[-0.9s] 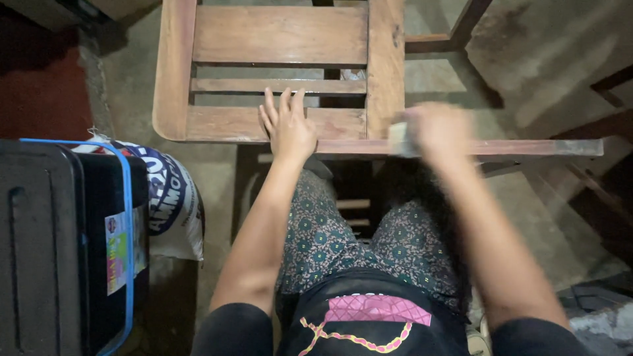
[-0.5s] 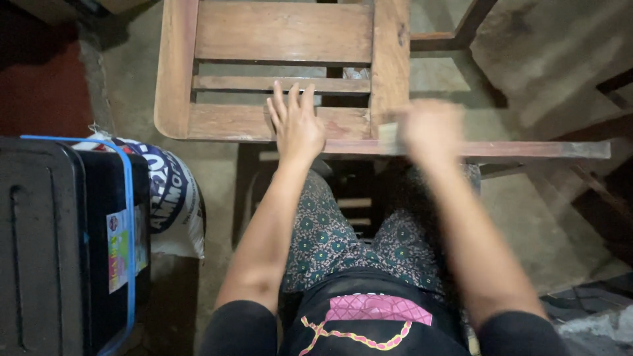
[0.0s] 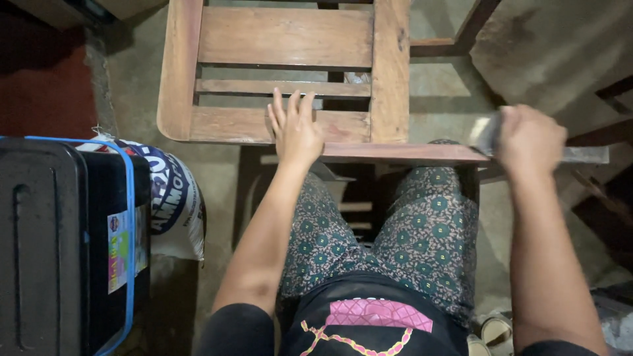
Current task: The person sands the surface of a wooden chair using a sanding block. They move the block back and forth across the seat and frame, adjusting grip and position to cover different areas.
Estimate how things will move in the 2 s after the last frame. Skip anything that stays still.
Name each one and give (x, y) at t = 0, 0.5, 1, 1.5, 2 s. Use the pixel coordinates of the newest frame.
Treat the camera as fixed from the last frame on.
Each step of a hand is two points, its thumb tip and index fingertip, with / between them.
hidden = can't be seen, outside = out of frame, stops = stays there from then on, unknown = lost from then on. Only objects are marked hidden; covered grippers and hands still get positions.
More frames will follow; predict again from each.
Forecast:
sanding block: (487, 133) (372, 149) (393, 149) (494, 131) (476, 131)
right hand: (495, 110)/(502, 123) (376, 123)/(382, 129) (411, 126)/(417, 128) (506, 110)/(508, 124) (497, 103)/(483, 114)

